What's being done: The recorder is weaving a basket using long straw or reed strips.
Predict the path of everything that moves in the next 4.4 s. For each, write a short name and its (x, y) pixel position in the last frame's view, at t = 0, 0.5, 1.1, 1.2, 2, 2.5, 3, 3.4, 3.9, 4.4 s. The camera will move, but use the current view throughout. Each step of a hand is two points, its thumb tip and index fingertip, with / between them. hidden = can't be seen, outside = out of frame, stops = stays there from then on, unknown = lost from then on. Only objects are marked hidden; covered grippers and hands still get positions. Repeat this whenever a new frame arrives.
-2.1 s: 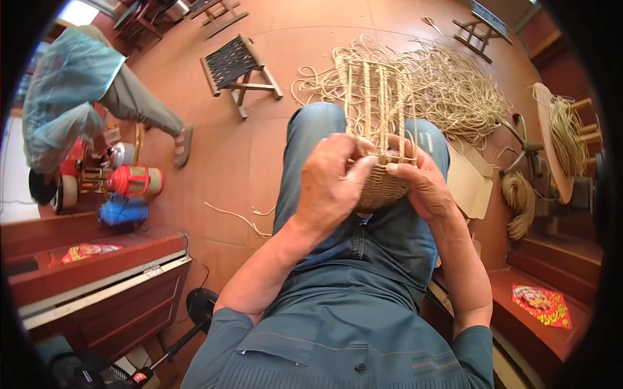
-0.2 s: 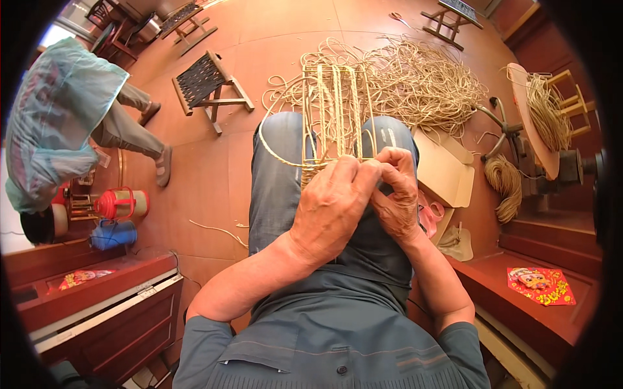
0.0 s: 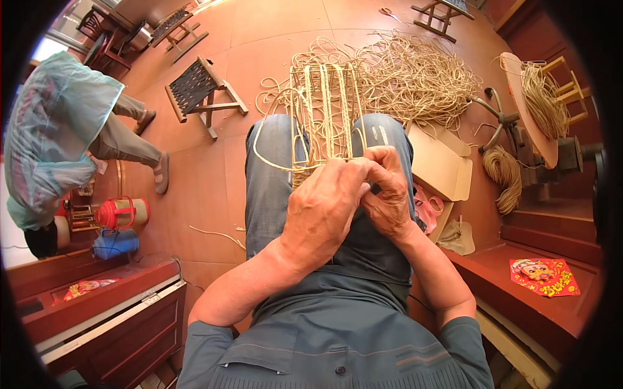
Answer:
long straw weaving strand: (256, 146) (387, 149) (418, 132) (385, 126) (409, 179) (400, 208) (367, 198) (424, 153) (452, 171) (466, 152)
left hand: (359, 187)/(369, 166) (338, 186)/(346, 167) (348, 190)/(359, 160) (349, 189)/(358, 157) (355, 187)/(355, 161) (351, 189)/(357, 168) (326, 203)/(333, 196) (287, 168)/(285, 158) (296, 161)/(296, 152) (373, 166)/(370, 161)
right hand: (353, 185)/(352, 166) (434, 139)/(428, 160) (483, 104)/(466, 101) (453, 102)/(431, 78) (366, 155)/(365, 121) (367, 157)/(370, 130) (398, 155)/(392, 138) (473, 147)/(476, 133) (541, 184)/(537, 178) (556, 135)/(550, 129)

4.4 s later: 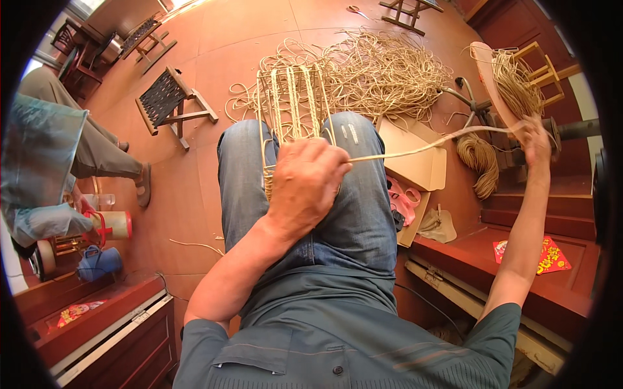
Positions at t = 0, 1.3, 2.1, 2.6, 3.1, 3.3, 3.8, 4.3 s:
partly woven straw basket: (298, 130) (297, 138) (306, 160) (306, 161) (297, 147) (296, 147) stops
long straw weaving strand: (438, 143) (350, 146) (329, 138) (325, 131) (314, 156) (310, 161) (247, 146) (254, 225)
left hand: (343, 166)/(340, 161) (323, 177)/(330, 165) (320, 118)/(316, 117) (314, 115)/(308, 101) (289, 182)/(299, 176) (286, 184)/(292, 180) (215, 160)/(220, 149) (219, 226)/(230, 220)
right hand: (531, 119)/(525, 114) (332, 159)/(341, 134) (332, 155)/(339, 144) (330, 158)/(338, 146) (331, 164)/(339, 151) (328, 169)/(338, 154) (326, 172)/(326, 161) (289, 194)/(278, 181)

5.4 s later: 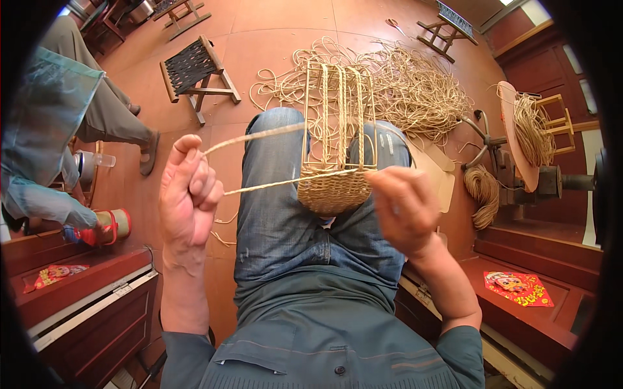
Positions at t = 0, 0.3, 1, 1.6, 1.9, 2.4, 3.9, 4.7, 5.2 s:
partly woven straw basket: (339, 142) (338, 141) (334, 137) (343, 137) (341, 139) (340, 143) (336, 142) (329, 134) (331, 130)
long straw weaving strand: (258, 187) (248, 160) (341, 64) (330, 122) (322, 124) (319, 168) (274, 197) (257, 177) (249, 168)
left hand: (189, 151)/(195, 137) (179, 119)/(184, 108) (333, 9)/(336, 7) (331, 110)/(325, 79) (326, 118)/(316, 85) (298, 195)/(314, 187) (222, 170)/(231, 160) (193, 172)/(193, 166) (175, 180)/(135, 161)
right hand: (379, 184)/(374, 175) (343, 188)/(338, 161) (326, 205)/(340, 150) (322, 201)/(335, 148) (324, 195)/(335, 148) (326, 188)/(335, 158) (326, 190)/(334, 169) (310, 162)/(320, 159) (310, 161)/(323, 163)

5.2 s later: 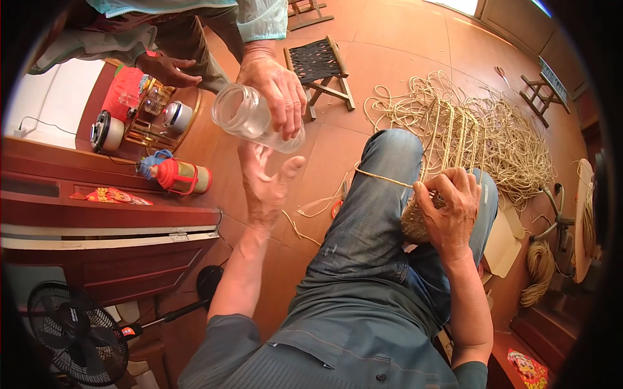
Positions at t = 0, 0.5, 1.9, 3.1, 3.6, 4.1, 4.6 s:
partly woven straw basket: (448, 165) (452, 166) (458, 150) (485, 154) hidden hidden hidden
clear drinking jar: (256, 119) (272, 124) (535, 352) hidden hidden hidden hidden
left hand: (294, 160)/(257, 128) (323, 141)/(280, 108) (464, 269)/(486, 232) unknown

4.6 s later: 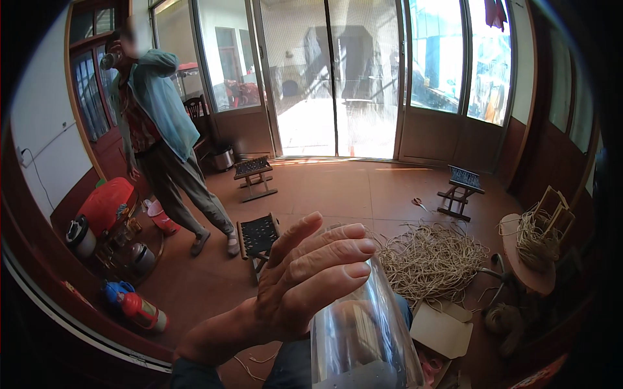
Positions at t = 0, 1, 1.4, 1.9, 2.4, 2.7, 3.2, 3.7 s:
clear drinking jar: (355, 318) (367, 331) (367, 332) (365, 331) (360, 335) (356, 335) (350, 336) (351, 334)

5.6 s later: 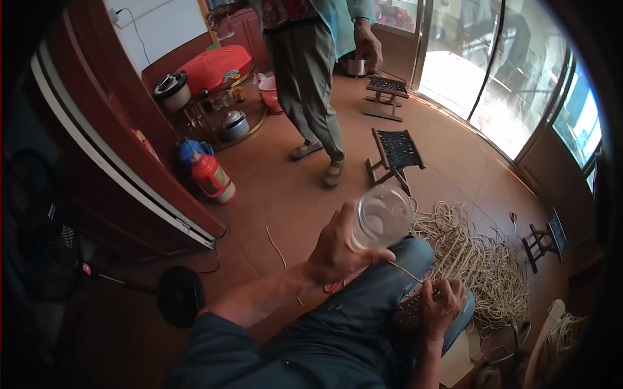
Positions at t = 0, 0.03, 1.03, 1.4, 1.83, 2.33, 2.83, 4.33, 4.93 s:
long straw weaving strand: (404, 270) (404, 270) (404, 270) (402, 260) (417, 262) (421, 263) (422, 260) (427, 250) (431, 249)
clear drinking jar: (381, 220) (369, 208) (292, 108) (292, 108) (292, 108) hidden hidden hidden hidden
left hand: (393, 258)/(379, 201) (386, 247)/(367, 193) (298, 150)/(294, 148) (412, 282)/(415, 274) (416, 286)/(420, 282) (417, 286)/(418, 277) (419, 281)/(420, 272) (423, 282)/(427, 263) (421, 281)/(421, 263)
right hand: (428, 284)/(434, 290) (428, 284)/(435, 290) (423, 283)/(429, 290) (423, 284)/(429, 289) (425, 297)/(431, 292) (424, 299)/(429, 293) (424, 300)/(429, 293) (438, 277)/(447, 254) (435, 277)/(437, 255)

